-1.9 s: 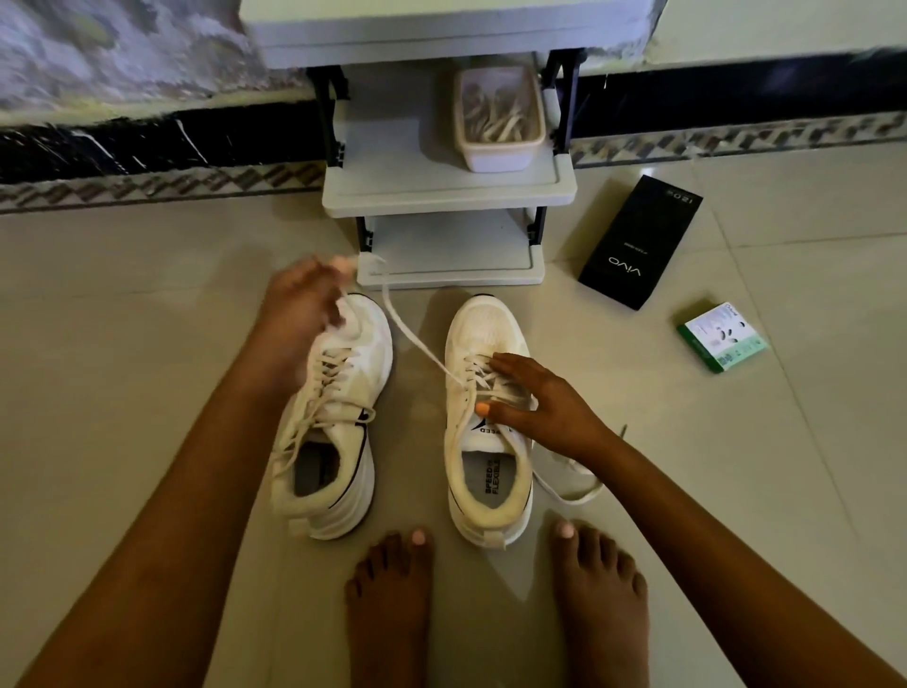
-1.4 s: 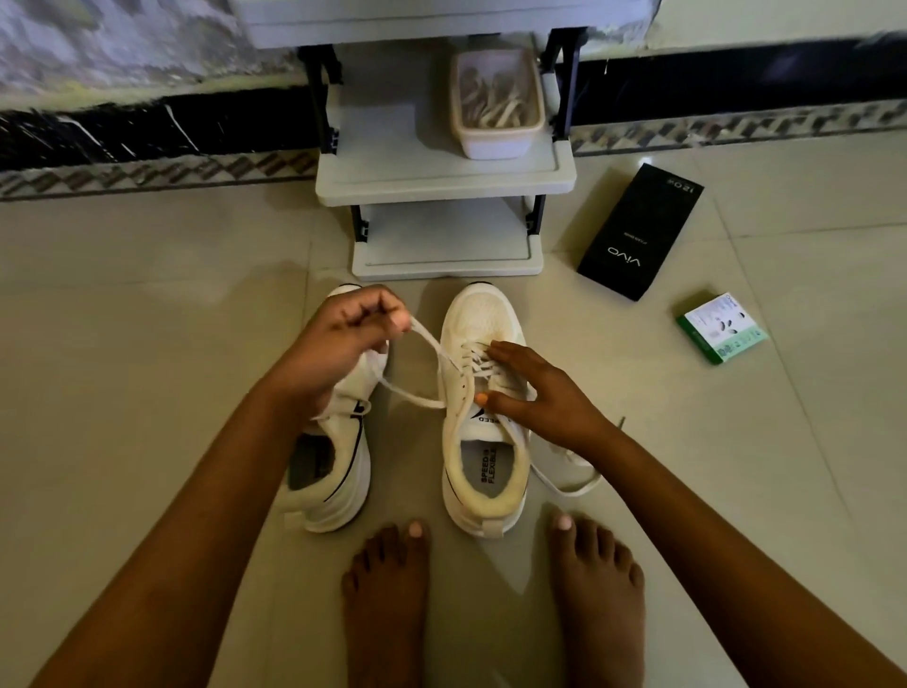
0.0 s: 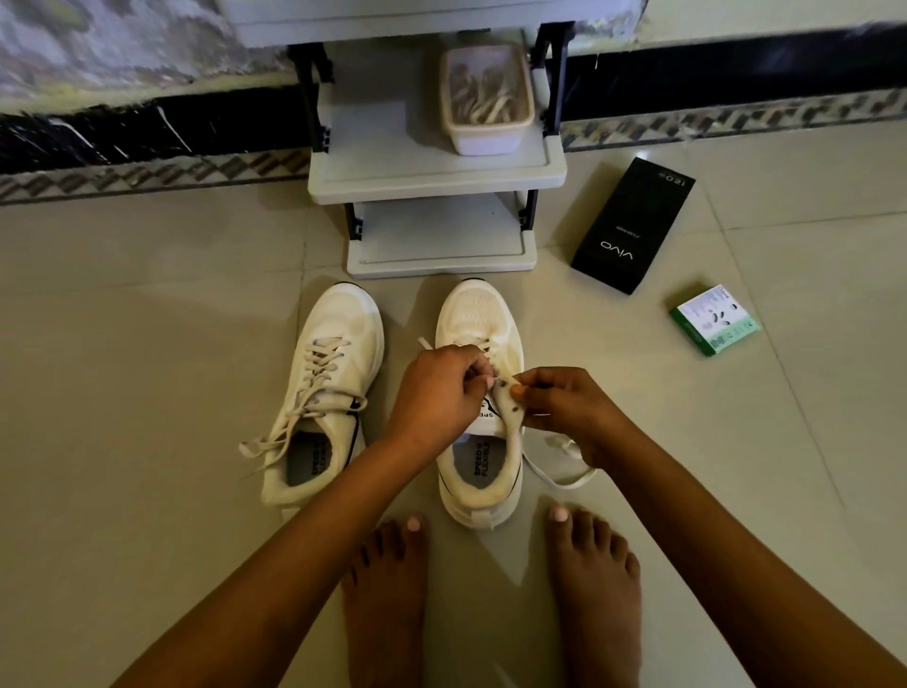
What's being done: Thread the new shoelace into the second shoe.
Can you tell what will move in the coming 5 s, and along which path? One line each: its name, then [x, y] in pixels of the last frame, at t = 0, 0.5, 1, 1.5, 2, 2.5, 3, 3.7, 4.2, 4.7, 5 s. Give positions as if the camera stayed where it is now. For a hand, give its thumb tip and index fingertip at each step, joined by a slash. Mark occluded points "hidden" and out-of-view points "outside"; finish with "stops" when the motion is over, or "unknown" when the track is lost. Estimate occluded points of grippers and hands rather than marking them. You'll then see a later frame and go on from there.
white shoelace: [490, 376] [494, 375] [483, 357] [484, 364] [487, 362] [487, 356] [484, 374] [478, 366] stops
left hand: [487, 372]/[490, 375] [496, 365]/[497, 369] [496, 363]/[491, 367] [493, 379]/[493, 361] [494, 364]/[484, 339] [483, 357]/[475, 346] [491, 387]/[474, 376] [484, 381]/[472, 388] [482, 375]/[464, 369] [473, 366]/[465, 363] [483, 375]/[481, 348]
right hand: [510, 390]/[506, 388] [506, 389]/[499, 384] [508, 396]/[498, 384] [504, 394]/[494, 380] [505, 391]/[494, 379] [498, 393]/[490, 379] [500, 391]/[491, 384] [504, 389]/[487, 373] [500, 380]/[487, 367] [496, 385]/[486, 368] [496, 378]/[487, 376]

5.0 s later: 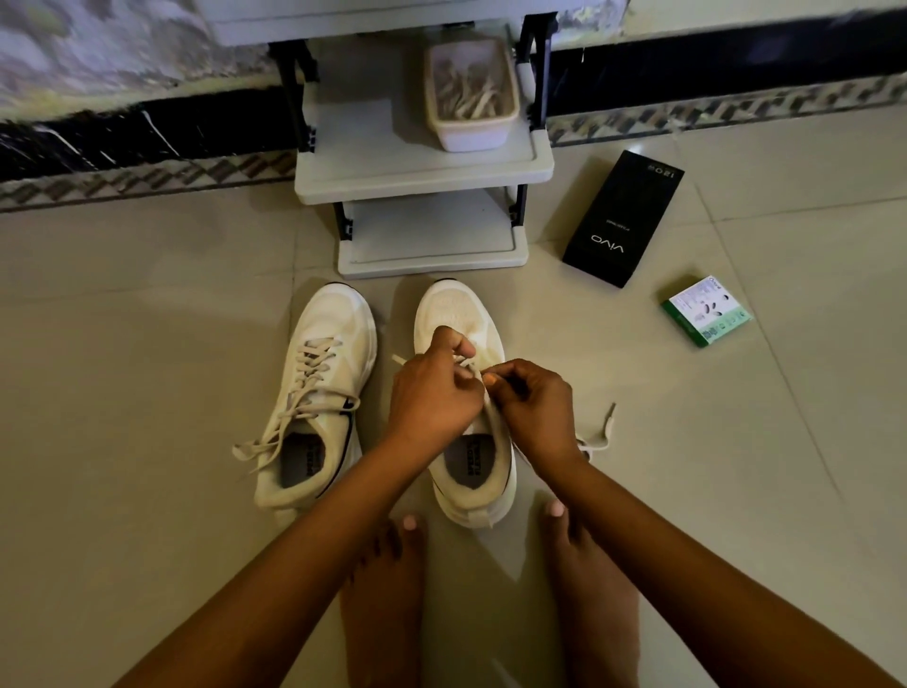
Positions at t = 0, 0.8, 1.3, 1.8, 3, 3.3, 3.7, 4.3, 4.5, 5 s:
white sneaker: [468, 404] [484, 404] stops
white shoelace: [469, 365] [490, 366] [484, 368] [509, 385] [498, 357] [483, 328] [483, 366] [483, 357] [483, 363] [476, 361]
left hand: [475, 372]/[473, 345] [483, 409]/[469, 343] [483, 408]/[464, 346] [485, 410]/[462, 346] [474, 288]/[487, 328] [380, 319]/[392, 333] [403, 319]/[414, 314] [474, 346]/[481, 333] [477, 378]/[473, 347] [449, 392]/[458, 380]
right hand: [489, 374]/[479, 373] [510, 348]/[512, 369] [507, 370]/[520, 378] [553, 410]/[574, 436] [590, 161]/[535, 184] [589, 290]/[572, 284] [550, 334]/[563, 300] [492, 340]/[483, 339] [496, 346]/[495, 350] [485, 367]/[480, 363]

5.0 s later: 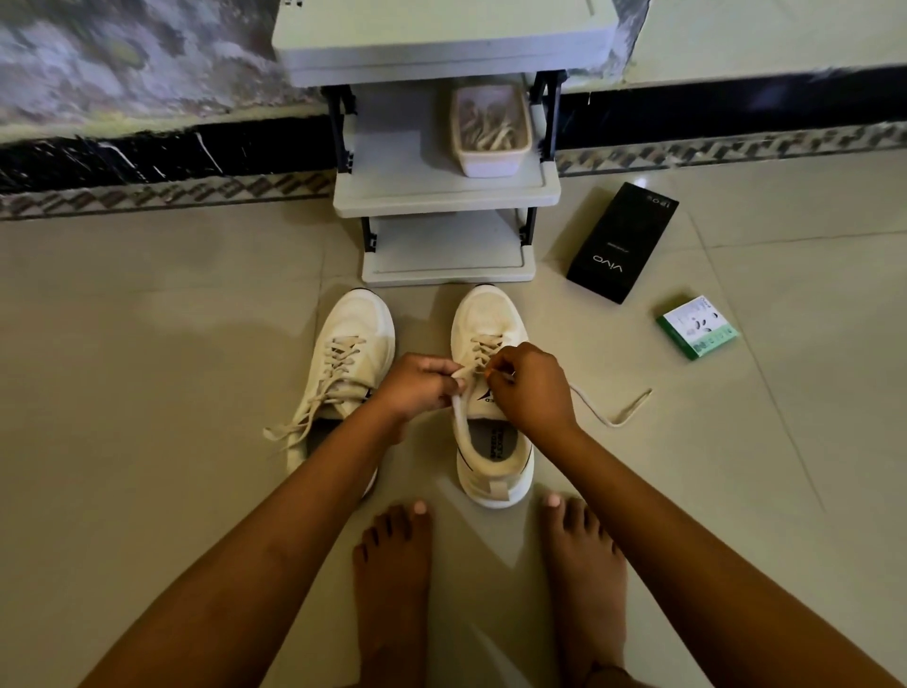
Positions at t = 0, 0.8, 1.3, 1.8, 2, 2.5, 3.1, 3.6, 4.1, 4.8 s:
white shoelace: [486, 360] [485, 359] [467, 363] [467, 353] [477, 361] [455, 348] [483, 357] [493, 362] [504, 377] [505, 366]
left hand: [461, 387]/[469, 377] [463, 373]/[474, 370] [424, 263]/[437, 274] [406, 256]/[420, 267] [439, 345]/[437, 328] [371, 264]/[374, 263] [439, 349]/[457, 345] [489, 382]/[484, 367] [498, 380]/[499, 365] [508, 389]/[505, 357]
right hand: [494, 365]/[490, 363] [488, 371]/[483, 368] [482, 377]/[492, 340] [483, 377]/[493, 340] [482, 380]/[492, 344] [483, 381]/[492, 344] [524, 369]/[526, 382] [499, 389]/[513, 386] [515, 390]/[515, 389] [520, 377]/[516, 378]

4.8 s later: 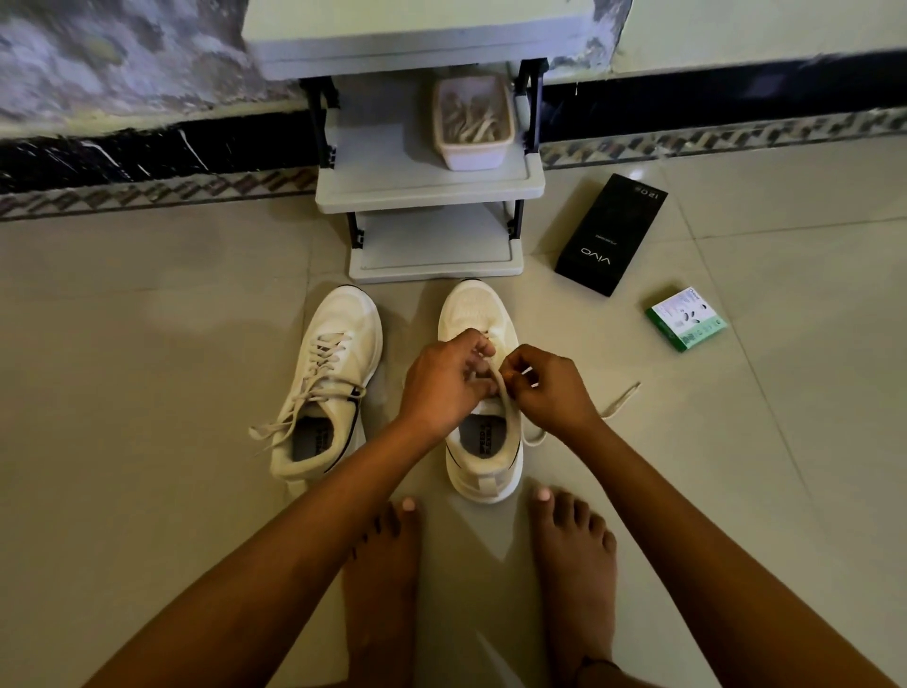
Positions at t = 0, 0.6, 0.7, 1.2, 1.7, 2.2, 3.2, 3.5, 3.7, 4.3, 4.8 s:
white shoelace: [490, 360] [480, 357] [480, 357] [489, 359] [492, 363] [509, 381] [515, 334] [504, 343] [503, 357] [469, 351] [476, 363]
left hand: [493, 383]/[491, 352] [476, 397]/[470, 350] [478, 396]/[470, 348] [486, 402]/[475, 358] [486, 401]/[475, 357] [487, 404]/[471, 351] [532, 371]/[530, 343] [442, 325]/[452, 353] [437, 337]/[436, 343] [468, 351]/[465, 331] [479, 395]/[472, 364]
right hand: [506, 372]/[503, 373] [500, 366]/[508, 365] [500, 369]/[511, 366] [512, 311]/[501, 328] [500, 338]/[500, 350] [557, 359]/[565, 381] [530, 261]/[505, 259] [585, 287]/[563, 282] [572, 309]/[551, 314] [472, 356]/[466, 345] [488, 371]/[481, 375]

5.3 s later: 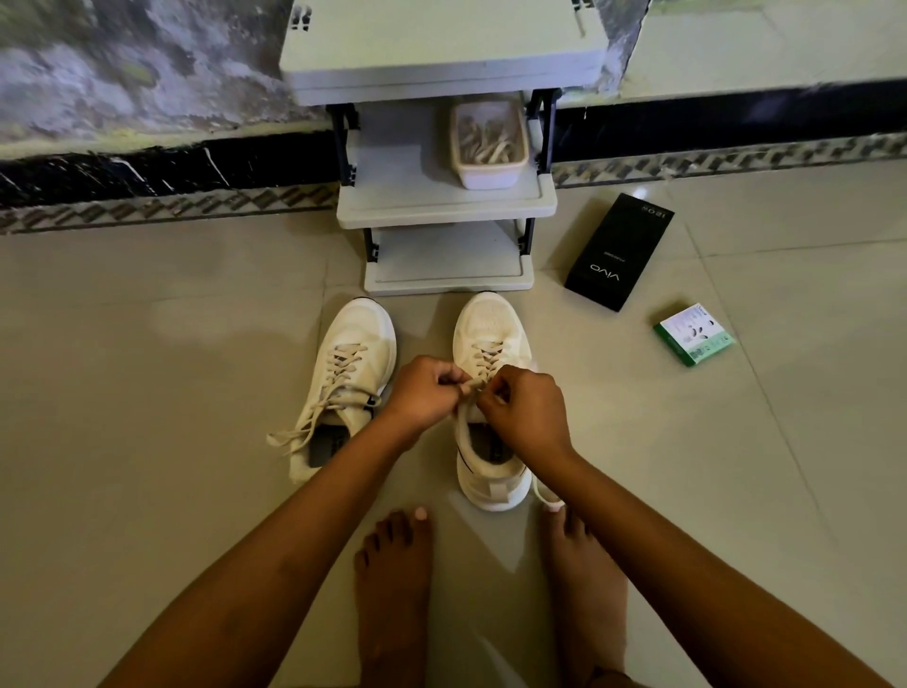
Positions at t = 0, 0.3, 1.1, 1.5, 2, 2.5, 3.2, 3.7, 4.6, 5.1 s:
left hand: [468, 387]/[475, 387] [468, 388]/[477, 386] [473, 395]/[480, 380] [464, 387]/[482, 377] [464, 372]/[469, 376] [471, 370]/[462, 387] [478, 375]/[466, 397] [487, 405]/[477, 370] [480, 379]/[491, 377] [500, 386]/[500, 387]
right hand: [483, 385]/[487, 394] [483, 386]/[484, 399] [480, 408]/[481, 390] [481, 413]/[479, 389] [480, 429]/[489, 363] [486, 403]/[492, 361] [487, 400]/[503, 374] [503, 387]/[516, 398] [513, 397]/[513, 396] [513, 403]/[513, 397]

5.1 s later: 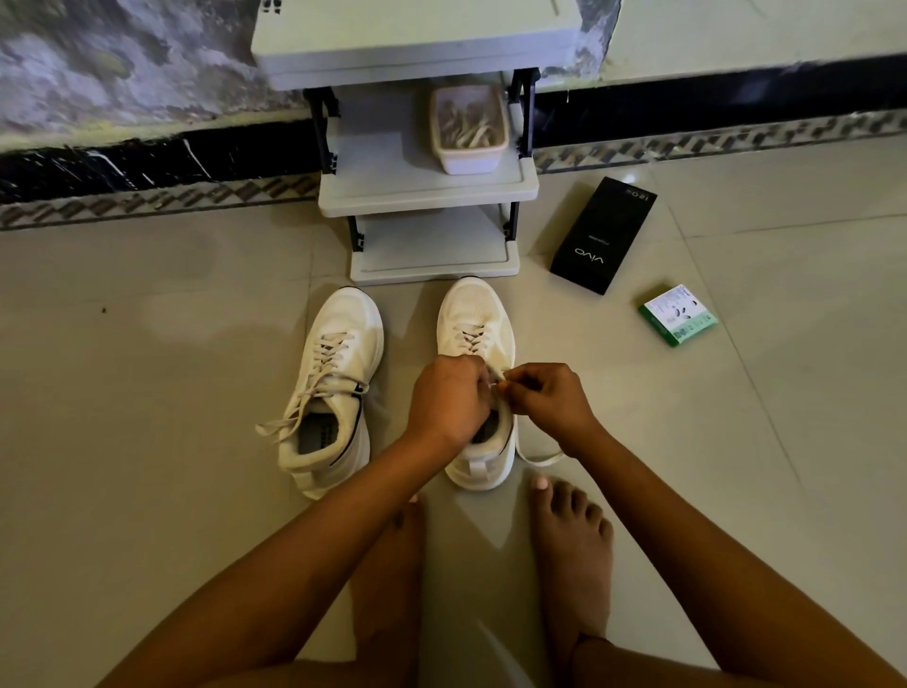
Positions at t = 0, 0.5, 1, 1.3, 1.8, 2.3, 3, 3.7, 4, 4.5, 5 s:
white shoelace: [475, 350] [475, 351] [469, 350] [469, 352] [468, 349] [462, 350] [462, 349] [456, 354] [455, 353] [460, 353] [485, 361]
left hand: [486, 369]/[486, 371] [481, 376]/[486, 381] [475, 374]/[476, 380] [467, 383]/[476, 388] [461, 379]/[454, 353] [454, 371]/[451, 356] [452, 371]/[441, 355] [473, 376]/[440, 374] [461, 383]/[439, 375] [450, 382]/[444, 370] [473, 407]/[475, 354]
right hand: [500, 387]/[499, 380] [494, 387]/[496, 378] [499, 388]/[490, 380] [496, 388]/[483, 378] [483, 389]/[478, 380] [481, 391]/[475, 378] [473, 397]/[471, 376] [477, 400]/[471, 386] [467, 399]/[465, 382] [471, 386]/[472, 377] [506, 327]/[501, 333]

